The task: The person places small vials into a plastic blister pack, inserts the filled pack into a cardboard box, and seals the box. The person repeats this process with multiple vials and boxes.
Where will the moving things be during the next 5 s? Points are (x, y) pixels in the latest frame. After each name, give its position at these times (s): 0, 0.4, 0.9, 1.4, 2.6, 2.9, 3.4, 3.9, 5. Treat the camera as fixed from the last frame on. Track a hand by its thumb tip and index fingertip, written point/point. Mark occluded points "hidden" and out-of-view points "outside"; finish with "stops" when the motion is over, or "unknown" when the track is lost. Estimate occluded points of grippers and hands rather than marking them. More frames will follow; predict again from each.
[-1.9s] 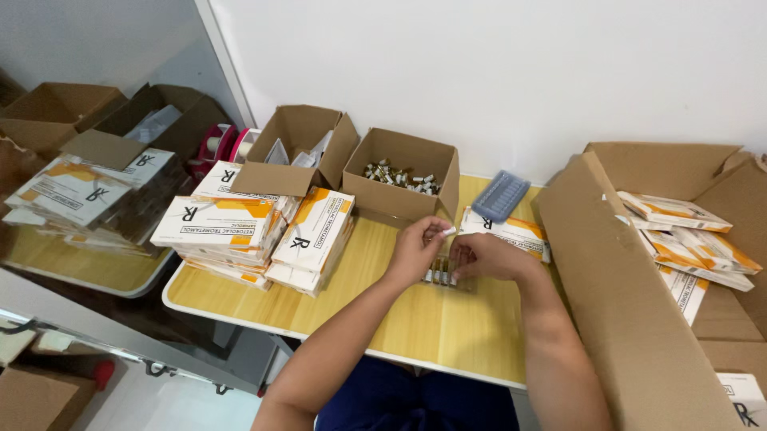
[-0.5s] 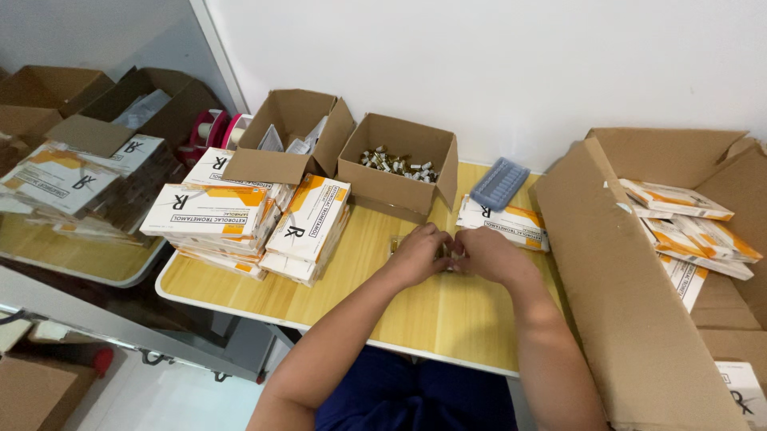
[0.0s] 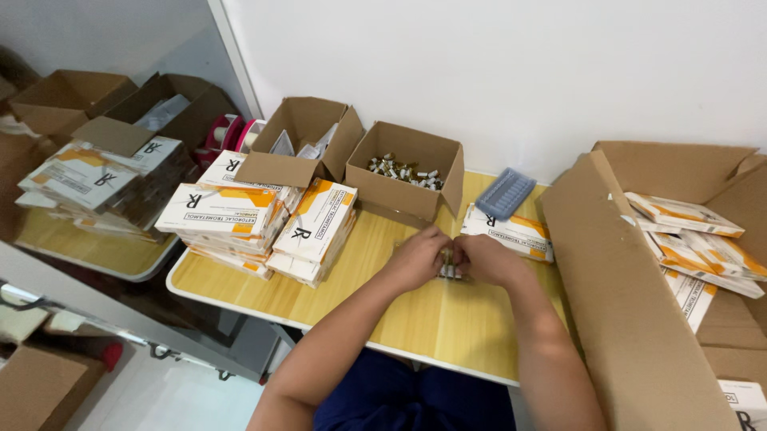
left hand: (444, 255)/(452, 245) (405, 169)/(402, 160) (401, 181)/(399, 175) (406, 178)/(404, 174) (454, 279)/(460, 246) (456, 283)/(463, 248) (384, 169)/(393, 158) (287, 138)/(286, 140) (385, 334)/(415, 321)
right hand: (462, 267)/(459, 260) (447, 242)/(454, 237) (439, 245)/(446, 240) (441, 247)/(446, 240) (478, 264)/(474, 262) (475, 269)/(471, 251) (457, 243)/(471, 229) (455, 250)/(462, 232) (445, 286)/(434, 250)

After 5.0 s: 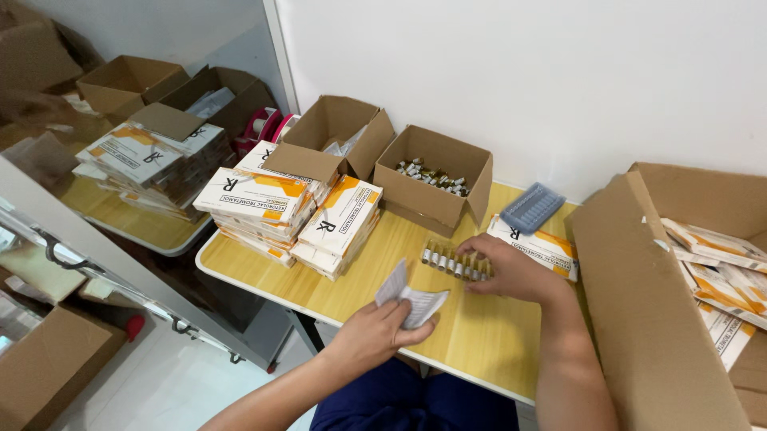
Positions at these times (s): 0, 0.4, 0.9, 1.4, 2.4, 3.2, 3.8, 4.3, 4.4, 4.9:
clear plastic vial tray: (457, 263) (465, 266) (454, 279) (460, 281) (475, 283) (512, 295) stops
folded paper leaflet: (407, 298) (428, 278) (430, 277) (437, 277) (453, 282) (472, 290) stops
white and orange medicine box: (536, 249) (536, 249) (536, 249) (536, 249) (536, 249) (534, 241) (561, 222) (529, 244) stops
left hand: (405, 331)/(436, 321) (446, 320)/(465, 276) (456, 328)/(475, 294) (429, 315)/(422, 250) (439, 311)/(442, 253) (511, 262)/(504, 220) (548, 280)/(528, 185) (542, 242)/(527, 186) (539, 237)/(525, 187) (533, 254)/(535, 204)
right hand: (469, 290)/(460, 253) (476, 291)/(472, 242) (468, 307)/(453, 260) (462, 311)/(445, 256) (472, 309)/(467, 260) (519, 268)/(531, 223) (542, 267)/(555, 195) (533, 263)/(528, 210) (527, 246)/(534, 211) (566, 214)/(564, 212)

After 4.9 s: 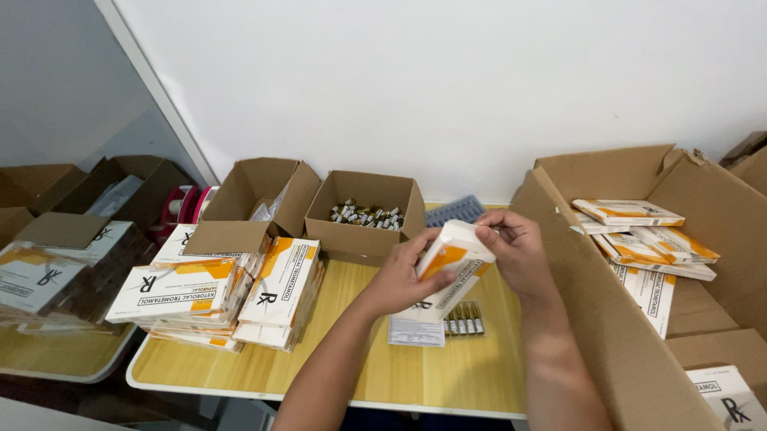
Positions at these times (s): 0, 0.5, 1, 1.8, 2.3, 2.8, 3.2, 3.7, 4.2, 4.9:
clear plastic vial tray: (458, 321) (458, 321) (458, 321) (458, 321) (458, 321) (458, 321) (453, 344) (427, 321) (409, 347) hidden
folded paper leaflet: (417, 330) (417, 330) (417, 330) (417, 330) (417, 330) (417, 330) (416, 336) (410, 319) (398, 348) hidden
white and orange medicine box: (448, 268) (449, 275) (437, 277) (417, 273) (421, 248) (423, 248) (351, 341) (333, 361) (341, 359) (357, 342)
left hand: (458, 279)/(449, 229) (448, 314)/(465, 243) (445, 297)/(451, 270) (425, 247)/(427, 217) (439, 278)/(440, 242) (446, 275)/(455, 263) (391, 367)/(404, 344) (367, 385)/(384, 364) (371, 387)/(390, 348) (385, 363)/(375, 304)
right hand: (479, 231)/(477, 229) (480, 244)/(480, 246) (466, 241)/(468, 244) (445, 250)/(443, 242) (458, 228)/(459, 230) (468, 224)/(472, 222) (430, 364)/(400, 314) (429, 337)/(402, 299) (418, 360)/(382, 330) (393, 312)/(381, 297)

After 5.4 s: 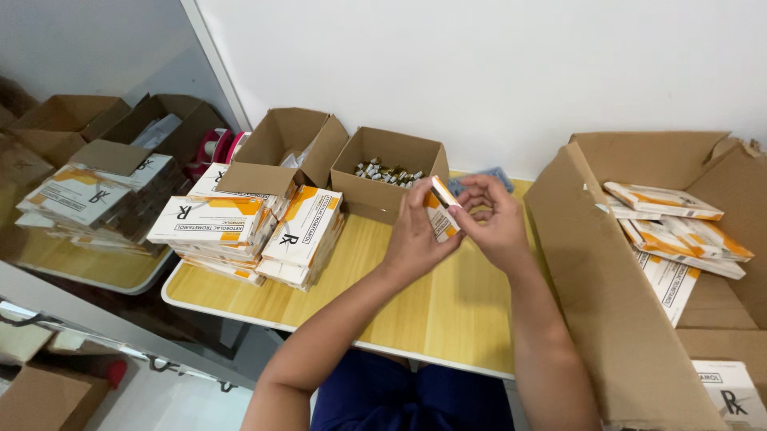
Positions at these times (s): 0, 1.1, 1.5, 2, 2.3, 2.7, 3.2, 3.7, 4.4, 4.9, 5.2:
white and orange medicine box: (441, 211) (421, 209) (417, 209) (416, 211) (415, 212) (417, 213) (418, 212) (426, 228) (420, 228) stops
left hand: (462, 232)/(430, 183) (443, 221)/(419, 187) (444, 220)/(398, 178) (441, 218)/(404, 188) (440, 219)/(401, 188) (443, 219)/(407, 194) (450, 219)/(402, 189) (426, 209)/(423, 197) (415, 200)/(410, 196) (403, 198)/(406, 186) (400, 202)/(405, 197)
right hand: (451, 208)/(460, 185) (457, 198)/(456, 191) (443, 207)/(444, 198) (441, 209)/(439, 203) (437, 212)/(436, 203) (439, 210)/(437, 203) (431, 214)/(432, 200) (442, 207)/(438, 195) (434, 213)/(433, 199) stops

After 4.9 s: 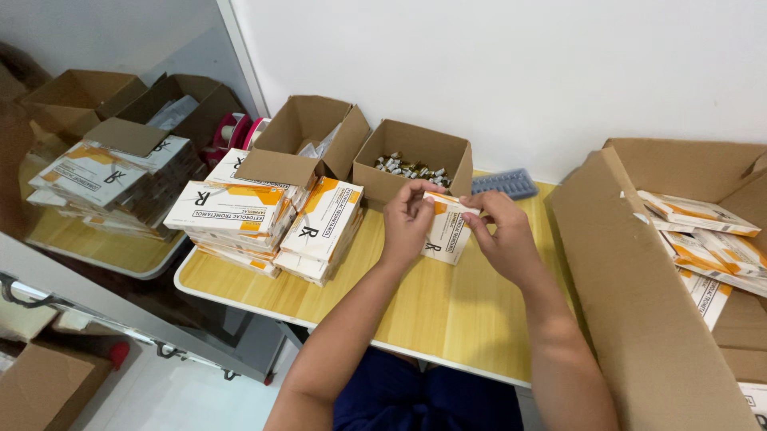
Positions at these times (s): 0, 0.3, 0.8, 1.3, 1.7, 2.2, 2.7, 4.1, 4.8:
white and orange medicine box: (446, 229) (443, 231) (446, 230) (452, 232) (451, 231) (457, 231) (455, 231) (433, 209) (321, 217)
left hand: (430, 199)/(434, 187) (426, 203)/(432, 198) (457, 220)/(445, 199) (468, 229)/(448, 198) (464, 223)/(447, 196) (469, 227)/(449, 199) (469, 228)/(449, 201) (429, 263)/(417, 198) (349, 308)/(312, 242)
right hand: (464, 215)/(465, 202) (462, 218)/(463, 208) (455, 214)/(457, 205) (462, 208)/(467, 206) (462, 218)/(460, 213) (477, 200)/(472, 201) (471, 200)/(466, 204) (500, 191)/(497, 179) (381, 225)/(375, 216)

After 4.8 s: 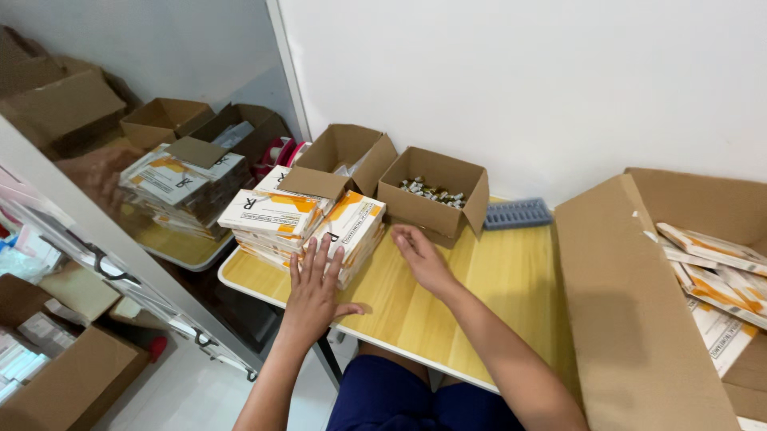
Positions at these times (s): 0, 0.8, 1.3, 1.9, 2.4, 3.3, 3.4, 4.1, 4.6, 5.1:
white and orange medicine box: (714, 250) (714, 250) (714, 250) (714, 250) (714, 250) outside outside (463, 264) (467, 303) (526, 282)
stack of bluish blister trays: (516, 214) (516, 214) (516, 214) (516, 214) (516, 214) (516, 214) (516, 214) (516, 214) (525, 210) (531, 222)
left hand: (364, 309)/(335, 245) (359, 282)/(356, 252) (321, 247)/(271, 222) (312, 241)/(277, 210) (529, 258)/(513, 199) (645, 246)/(641, 219) (647, 254)/(640, 216) (473, 310)/(472, 232) (459, 352)/(493, 293) (523, 310)/(538, 300)
right hand: (400, 238)/(395, 230) (374, 203)/(367, 202) (378, 206)/(377, 202) (373, 211)/(379, 195) (533, 136)/(538, 113) (736, 243)/(730, 225) outside (511, 260)/(493, 247) (483, 223)/(492, 202) (507, 232)/(512, 229)

